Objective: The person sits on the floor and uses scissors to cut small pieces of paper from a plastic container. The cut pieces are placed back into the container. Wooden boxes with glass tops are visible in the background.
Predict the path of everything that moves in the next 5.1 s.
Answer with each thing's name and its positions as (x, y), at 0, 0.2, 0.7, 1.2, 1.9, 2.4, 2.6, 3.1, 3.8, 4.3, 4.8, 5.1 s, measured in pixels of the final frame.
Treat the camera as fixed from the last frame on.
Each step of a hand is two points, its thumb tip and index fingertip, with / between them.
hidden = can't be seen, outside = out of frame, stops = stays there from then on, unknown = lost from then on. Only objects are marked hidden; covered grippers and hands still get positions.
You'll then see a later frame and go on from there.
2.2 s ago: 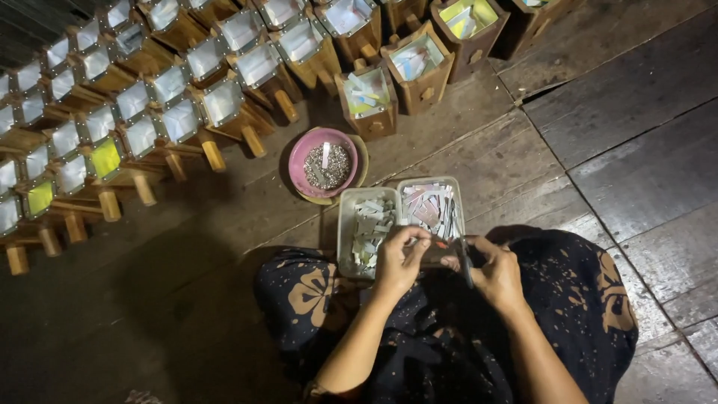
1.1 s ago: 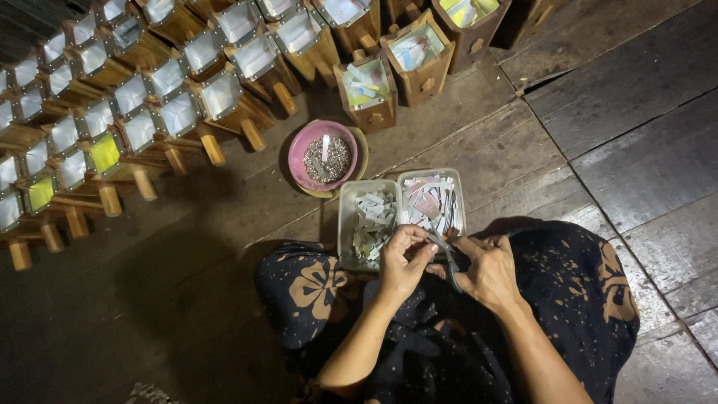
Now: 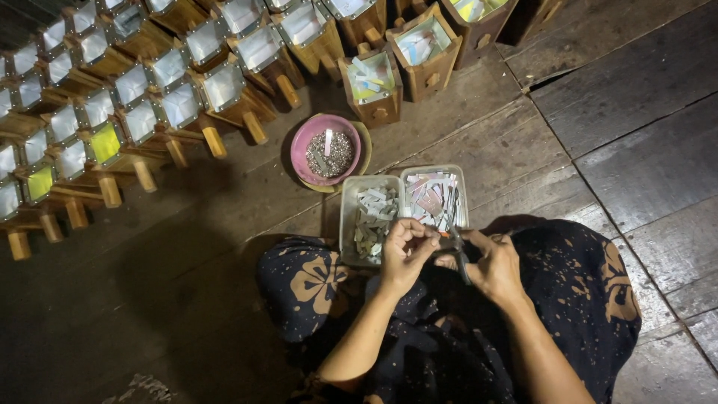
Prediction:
right hand: (442, 264)/(454, 241) (440, 267)/(452, 247) (440, 272)/(447, 248) (448, 276)/(450, 259) (429, 270)/(442, 246) (437, 269)/(446, 247) (439, 269)/(445, 246) (448, 273)/(449, 249) (457, 274)/(453, 249) (442, 273)/(449, 249) (440, 274)/(443, 247) (447, 274)/(445, 247)

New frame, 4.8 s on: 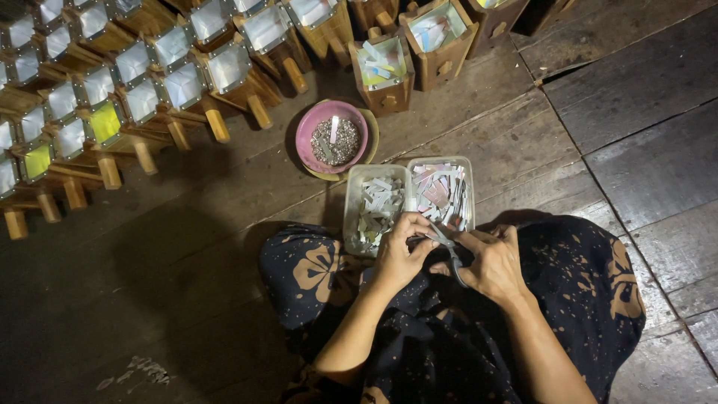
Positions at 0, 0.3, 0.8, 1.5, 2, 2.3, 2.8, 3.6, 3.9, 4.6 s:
dark-handled scissors: (451, 248) (452, 248) (468, 241) (485, 239) (498, 239) (496, 240) (493, 239) (478, 239) (472, 243) (466, 246)
left hand: (436, 241)/(427, 226) (435, 241)/(425, 225) (419, 227)/(417, 223) (456, 195)/(450, 198) (445, 216)/(447, 207) (442, 211)/(442, 199) (446, 193)/(452, 201) (453, 228)/(447, 217) (448, 225)/(446, 217) (451, 230)/(444, 218)
right hand: (443, 268)/(447, 241) (450, 268)/(449, 241) (448, 253)/(460, 235) (464, 246)/(473, 231) (477, 239)/(490, 227) (474, 242)/(485, 233) (472, 242)/(483, 232) (457, 249)/(473, 232) (459, 257)/(473, 237) (455, 257)/(466, 236)

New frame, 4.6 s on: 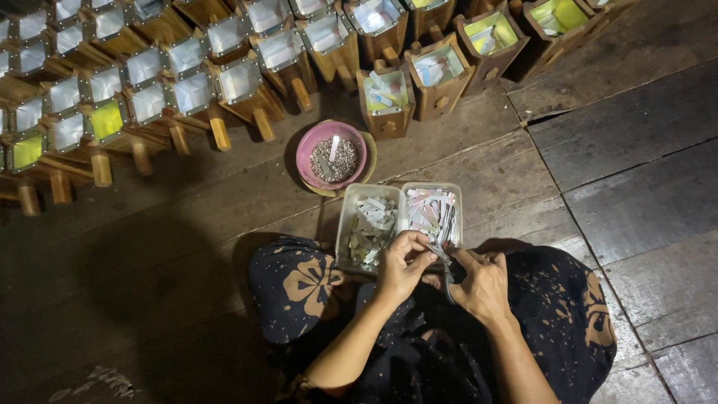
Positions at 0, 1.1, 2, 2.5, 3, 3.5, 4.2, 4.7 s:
left hand: (434, 251)/(427, 239) (437, 251)/(431, 244) (426, 261)/(422, 242) (427, 262)/(421, 242) (423, 245)/(410, 230) (421, 245)/(414, 235) (427, 255)/(419, 238) (429, 258)/(420, 243)
right hand: (436, 277)/(447, 257) (439, 275)/(452, 255) (434, 282)/(440, 261) (433, 290)/(441, 263) (427, 277)/(431, 258) (427, 273)/(435, 256) (432, 280)/(443, 260) (439, 282)/(445, 261)

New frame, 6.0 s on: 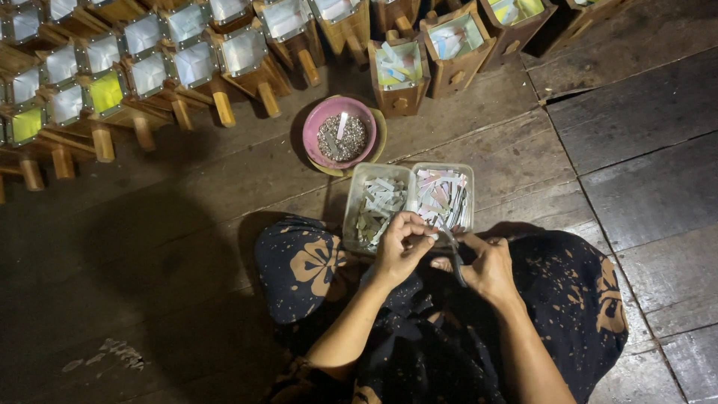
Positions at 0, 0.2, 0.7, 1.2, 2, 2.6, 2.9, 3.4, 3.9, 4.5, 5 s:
dark-handled scissors: (454, 250) (450, 252) (447, 254) (450, 254) (474, 246) (477, 255) (460, 255) (457, 256) (457, 254) (465, 253) (456, 256)
small paper strip: hidden hidden hidden hidden hidden (447, 240) (443, 234) (439, 236) (440, 237) (444, 237) (433, 235)
left hand: (434, 239)/(425, 222) (434, 240)/(425, 223) (435, 246)/(428, 229) (434, 246)/(426, 229) (434, 227)/(433, 221) (448, 242)/(447, 241) (443, 241)/(437, 226) (448, 247)/(443, 234) (447, 247)/(439, 236) (446, 244)/(435, 231) (440, 249)/(435, 230)
right hand: (436, 265)/(447, 243) (440, 270)/(449, 251) (446, 271)/(447, 250) (457, 277)/(449, 249) (449, 251)/(465, 236) (455, 259)/(464, 245) (451, 271)/(463, 251) (447, 270)/(458, 249) (458, 275)/(462, 252) (452, 271)/(460, 246) (450, 275)/(459, 253)

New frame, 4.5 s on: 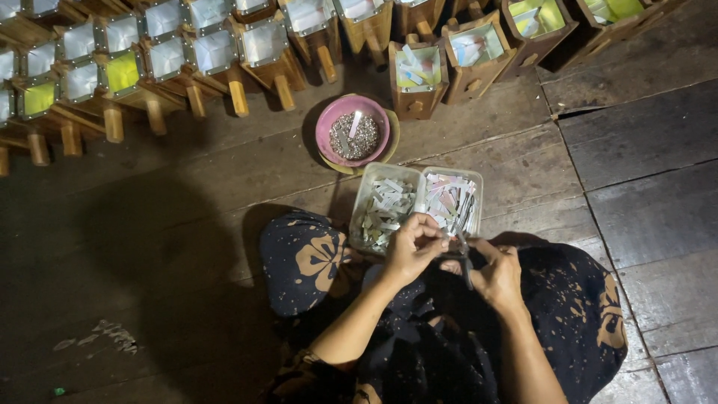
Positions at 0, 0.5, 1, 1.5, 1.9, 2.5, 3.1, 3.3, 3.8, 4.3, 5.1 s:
dark-handled scissors: (464, 254) (456, 256) (454, 257) (462, 259) (465, 258) (455, 255) (453, 254) (454, 255) (454, 255) (459, 255) (450, 261)
left hand: (447, 243)/(437, 230) (441, 247)/(437, 229) (442, 251)/(440, 232) (441, 241)/(435, 226) (440, 233)/(435, 227) (440, 239)/(436, 223) (445, 249)/(440, 232) (446, 249)/(440, 232) (446, 248)/(437, 233) (442, 245)/(435, 233) (437, 253)/(434, 231)
right hand: (450, 270)/(460, 246) (449, 274)/(458, 253) (448, 278)/(457, 252) (443, 276)/(450, 256) (436, 266)/(447, 252) (449, 271)/(456, 251) (455, 273)/(458, 250) (456, 275)/(459, 251) (454, 276)/(460, 252) (449, 275)/(457, 250) (460, 278)/(449, 247)

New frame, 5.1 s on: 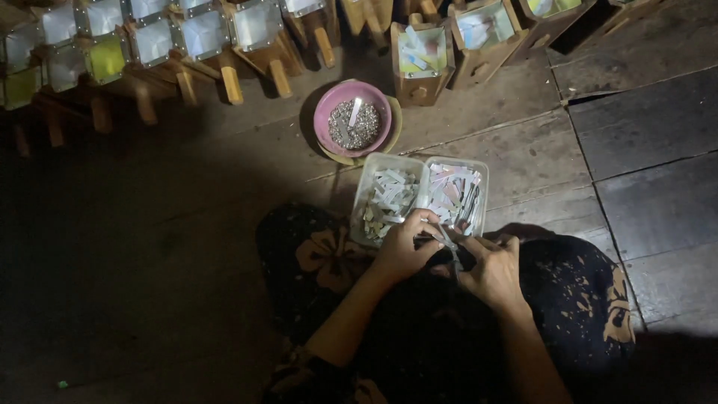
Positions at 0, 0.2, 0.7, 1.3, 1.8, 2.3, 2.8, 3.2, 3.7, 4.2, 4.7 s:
dark-handled scissors: (453, 251) (452, 251) (453, 252) (454, 255) (456, 253) (476, 246) (477, 252) (493, 247) (489, 245) (486, 247) (471, 252)
left hand: (440, 244)/(437, 221) (442, 245)/(438, 223) (442, 248)/(440, 225) (442, 250)/(442, 227) (446, 247)/(442, 226) (447, 228)/(448, 220) (449, 246)/(442, 242) (438, 239)/(442, 228) (448, 232)/(455, 218) (454, 228)/(456, 218) (449, 232)/(449, 223)
right hand: (464, 269)/(452, 238) (459, 272)/(453, 242) (453, 272)/(453, 245) (448, 270)/(450, 242) (455, 272)/(458, 252) (456, 256)/(474, 236) (458, 255)/(474, 238) (464, 246)/(482, 231) (460, 249)/(478, 237) (464, 251)/(481, 240) (448, 264)/(466, 246)

